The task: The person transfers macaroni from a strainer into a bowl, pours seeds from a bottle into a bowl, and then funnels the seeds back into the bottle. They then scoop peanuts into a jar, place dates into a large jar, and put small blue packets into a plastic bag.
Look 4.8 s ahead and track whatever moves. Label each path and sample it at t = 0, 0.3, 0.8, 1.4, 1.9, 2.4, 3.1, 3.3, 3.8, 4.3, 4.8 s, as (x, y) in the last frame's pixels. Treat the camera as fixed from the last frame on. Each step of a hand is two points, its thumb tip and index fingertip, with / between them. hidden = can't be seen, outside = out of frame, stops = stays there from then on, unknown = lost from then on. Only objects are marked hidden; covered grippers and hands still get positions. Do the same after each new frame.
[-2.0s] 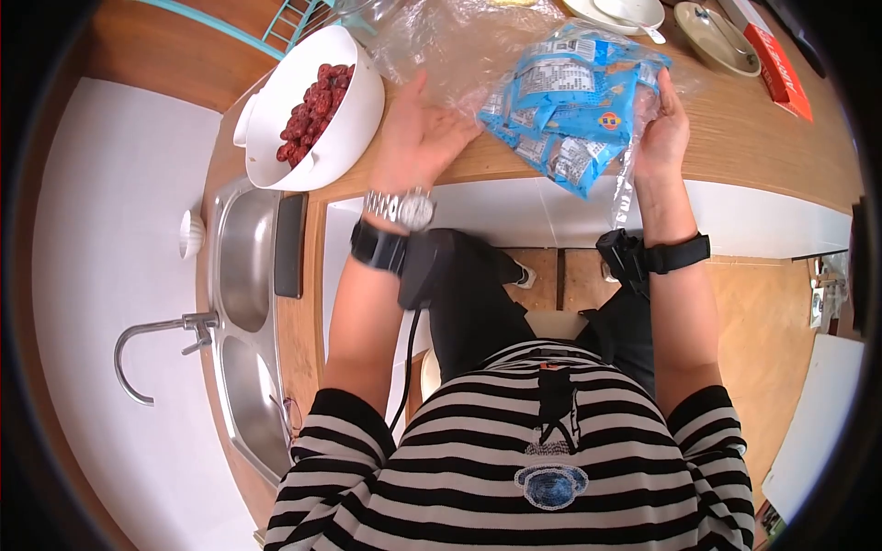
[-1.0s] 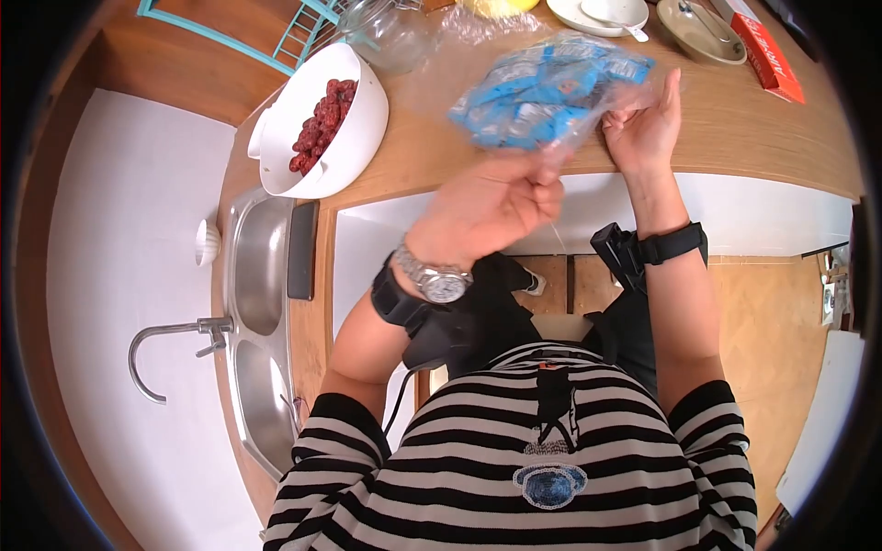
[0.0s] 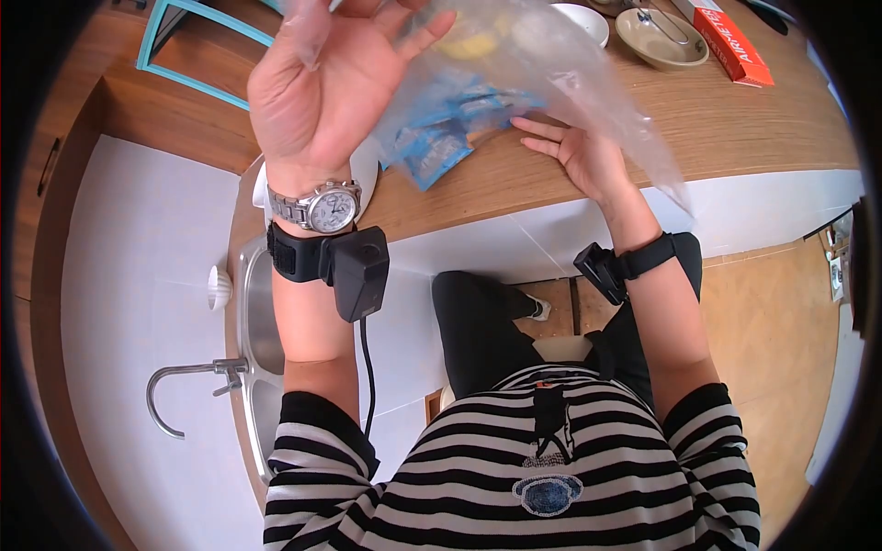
clear plastic bag: (510, 76) (457, 175) (448, 252) (484, 268) (486, 274) (484, 278) (499, 268) (492, 268) (479, 320) (451, 343) (451, 258)
bunch of small blue snack packets: (507, 105) (505, 114) (502, 130) (502, 130) (508, 136) (541, 111) (566, 104) stops
bunch of small blue snack packets: (462, 113) (439, 135) (445, 126) stops
pile of small blue snack packets: (420, 138) (412, 142) (399, 145) stops
left hand: (296, 7)/outside (276, 106)/(285, 82) (373, 339)/(378, 349) (407, 376)/(429, 361) (387, 385)/(400, 367) (380, 395)/(394, 381) (367, 342)/(378, 346) (368, 336)/(375, 337) (411, 341)/(406, 330) (407, 345)/(404, 334) (353, 276)/(347, 270)
right hand: (567, 101)/(541, 91) (571, 93)/(549, 92) (546, 114)/(552, 92) (556, 160)/(572, 125) (530, 144)/(528, 112) (539, 109)/(547, 84) (630, 166)/(636, 167) (602, 189)/(624, 154) (455, 337)/(462, 327) (474, 340)/(483, 322) (632, 188)/(646, 178)

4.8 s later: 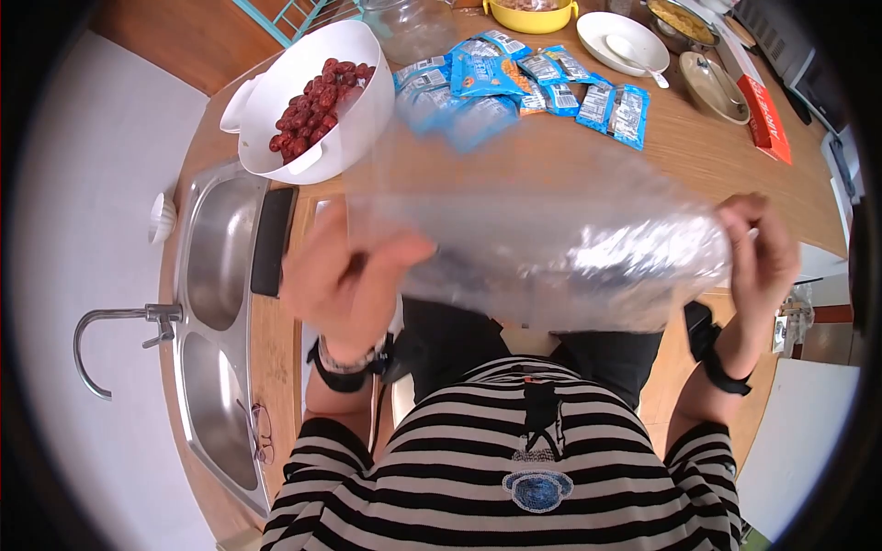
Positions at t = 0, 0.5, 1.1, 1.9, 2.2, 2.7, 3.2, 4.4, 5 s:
clear plastic bag: (551, 234) (644, 229) (643, 230) (561, 230) (575, 224) (602, 204) (611, 167) (600, 148) (681, 180)
left hand: (410, 229)/(407, 219) (433, 187)/(477, 165) (506, 225)/(518, 178) (413, 268)/(433, 232) (446, 278)/(455, 237) (491, 233)/(504, 211) (491, 170)/(492, 178) (567, 197)/(541, 132) (553, 176)/(537, 118)
right hand: (711, 217)/(723, 213) (775, 208)/(788, 208) (673, 275)/(677, 238) (600, 276)/(606, 238) (622, 266)/(616, 223) (660, 250)/(648, 229) (676, 187)/(663, 208) (670, 145)/(690, 127) (698, 207)/(687, 224)

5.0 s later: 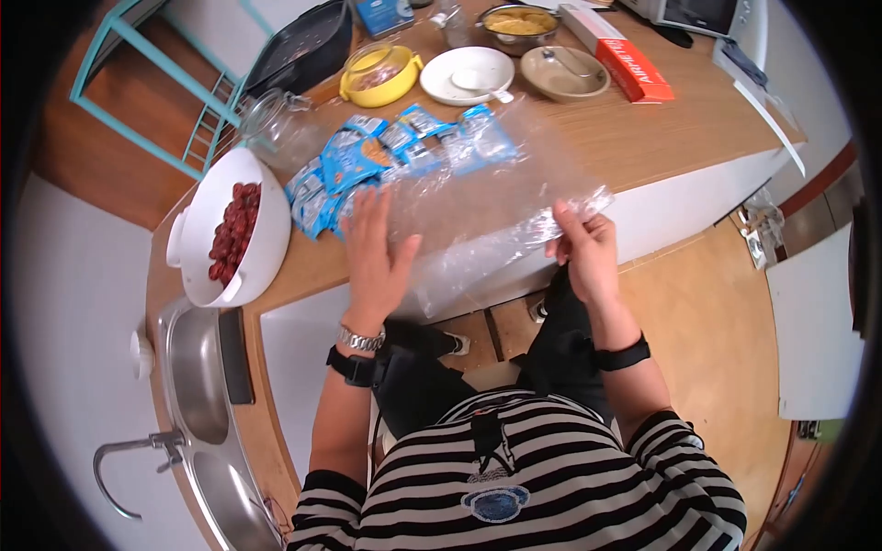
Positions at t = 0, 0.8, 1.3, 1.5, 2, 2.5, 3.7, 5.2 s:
clear plastic bag: (475, 207) (635, 178) (664, 161) (650, 140) (621, 138) (601, 158) stops
long red and white box: (617, 52) (617, 52) (617, 42) (619, 35) (612, 50) (592, 66) stops
bunch of small blue snack packets: (478, 142) (478, 142) (478, 142) (478, 142) (478, 142) (478, 142) (457, 138) (457, 148)
bunch of small blue snack packets: (358, 168) (358, 168) (358, 168) (358, 168) (358, 168) (350, 172) (380, 163) (379, 168)
pile of small blue snack packets: (313, 197) (313, 197) (313, 197) (313, 197) (313, 197) (313, 197) (325, 177) (329, 178)
left hand: (416, 237)/(387, 192) (574, 231)/(587, 203) (612, 233)/(626, 199) (626, 197)/(623, 161) (635, 204)/(611, 142) (431, 206)/(378, 177) (363, 189)/(316, 176) (368, 211)/(324, 200)
right hand: (562, 201)/(558, 221) (670, 115)/(695, 101) (638, 69)/(636, 41) (641, 53)/(637, 30) (633, 87)/(637, 53) (535, 114)/(536, 75) (432, 183)/(442, 126) (585, 221)/(581, 194)

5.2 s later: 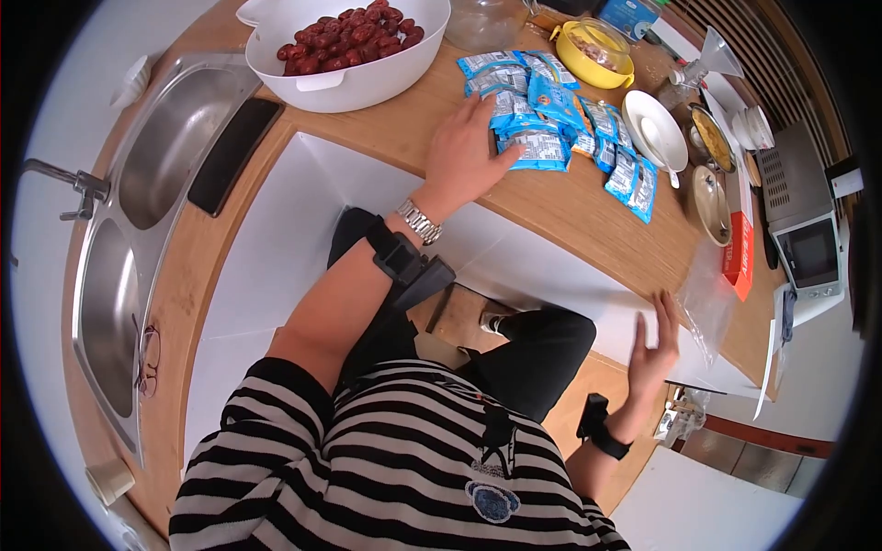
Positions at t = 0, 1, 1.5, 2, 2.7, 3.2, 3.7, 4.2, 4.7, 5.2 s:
clear plastic bag: (707, 300) (729, 300) (758, 316) (770, 242) (522, 159) (527, 157) (565, 191) (543, 227) (537, 239) (537, 244)
left hand: (520, 147)/(488, 97) (458, 97)/(462, 84) (430, 90)/(448, 81) (426, 90)/(449, 84) (435, 97)/(454, 90) (458, 108)/(469, 101) (455, 163)/(456, 165) (409, 242)/(402, 174) (407, 233)/(408, 227) (411, 251)/(401, 240)
right hand: (647, 317)/(663, 299) (736, 334)/(735, 324) (775, 388)/(773, 370) (741, 354)/(746, 316) (542, 254)/(561, 219) (588, 221)/(579, 215) (670, 233)/(654, 209) (662, 229)/(641, 213) stops

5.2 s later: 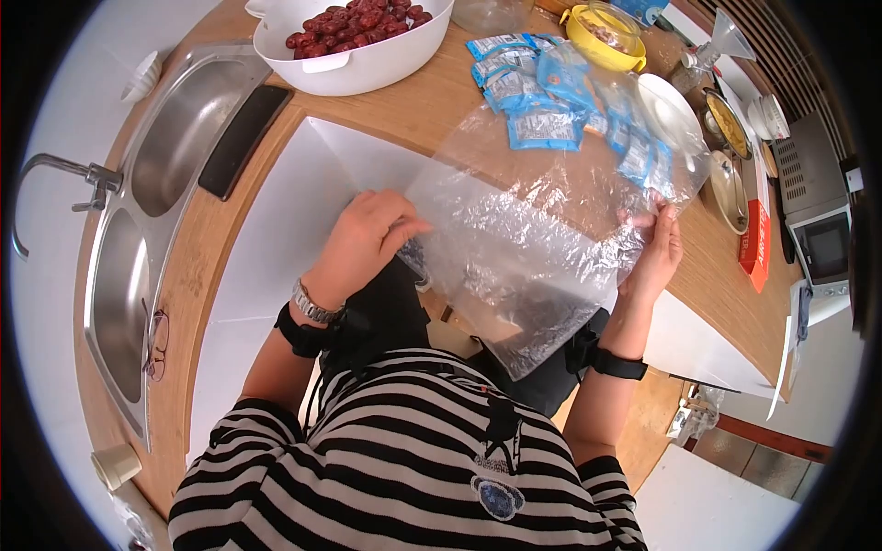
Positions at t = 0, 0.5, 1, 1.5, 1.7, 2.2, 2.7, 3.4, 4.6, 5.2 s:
clear plastic bag: (544, 220) (523, 184) (500, 192) (482, 184) (490, 182) (509, 165) (496, 188) (493, 206) (584, 185) (582, 189)
bunch of small blue snack packets: (646, 163) (646, 163) (631, 147) (639, 170) (657, 169) (633, 70) (610, 109) (686, 145) (576, 302) (577, 169)
left hand: (418, 230)/(407, 219) (403, 235)/(395, 226) (390, 204)/(380, 216) (341, 175)/(346, 197) (333, 145)/(350, 161) (348, 170)/(354, 185) (345, 208)/(359, 220) (327, 176)/(345, 184) (514, 226)/(509, 211) (558, 339)/(575, 316)
right hand: (673, 208)/(651, 193) (661, 132)/(638, 126) (607, 166)/(642, 129) (635, 195)/(643, 157) (656, 186)/(654, 154) (620, 86)/(622, 61) (599, 98)/(589, 74) (689, 149)/(691, 135) (575, 288)/(595, 219) (573, 179)/(578, 156)

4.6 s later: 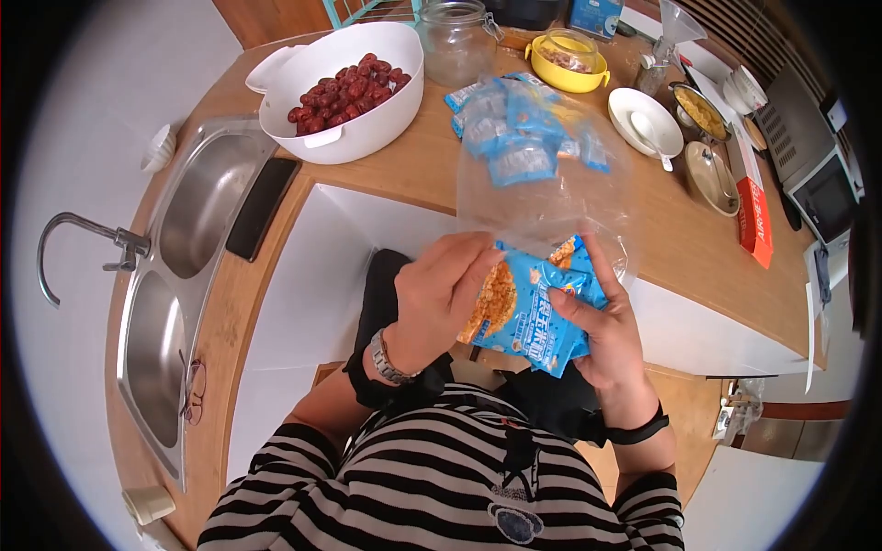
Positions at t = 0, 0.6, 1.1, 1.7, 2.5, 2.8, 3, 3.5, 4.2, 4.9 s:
clear plastic bag: (544, 207) (543, 210) (521, 199) (529, 173) (521, 185) (526, 179) (515, 180) (519, 182) (524, 181) (510, 186)
bunch of small blue snack packets: (535, 303) (526, 197) (499, 162) (481, 160) (473, 161) (469, 158) (458, 156) (457, 159) (460, 164) (455, 167)
bunch of small blue snack packets: (531, 138) (531, 138) (531, 138) (531, 138) (531, 138) (528, 123) (526, 128) (576, 159) (711, 225) (582, 306)
left hand: (490, 253)/(484, 241) (545, 345)/(556, 322) (503, 274)/(506, 270) (513, 215)/(521, 216) (493, 205)/(503, 195) (492, 206)/(500, 195) (486, 206)/(494, 195) (487, 195)/(498, 188) (522, 248)/(518, 218) (492, 244)/(495, 228)
right hand: (553, 298)/(569, 235) (544, 204)/(549, 182) (508, 148)/(515, 134) (521, 204)/(522, 168) (611, 177)/(606, 144) (531, 174)/(509, 114) (524, 173)/(504, 121) (597, 175)/(578, 143) (735, 244)/(719, 205) (615, 311)/(603, 257)

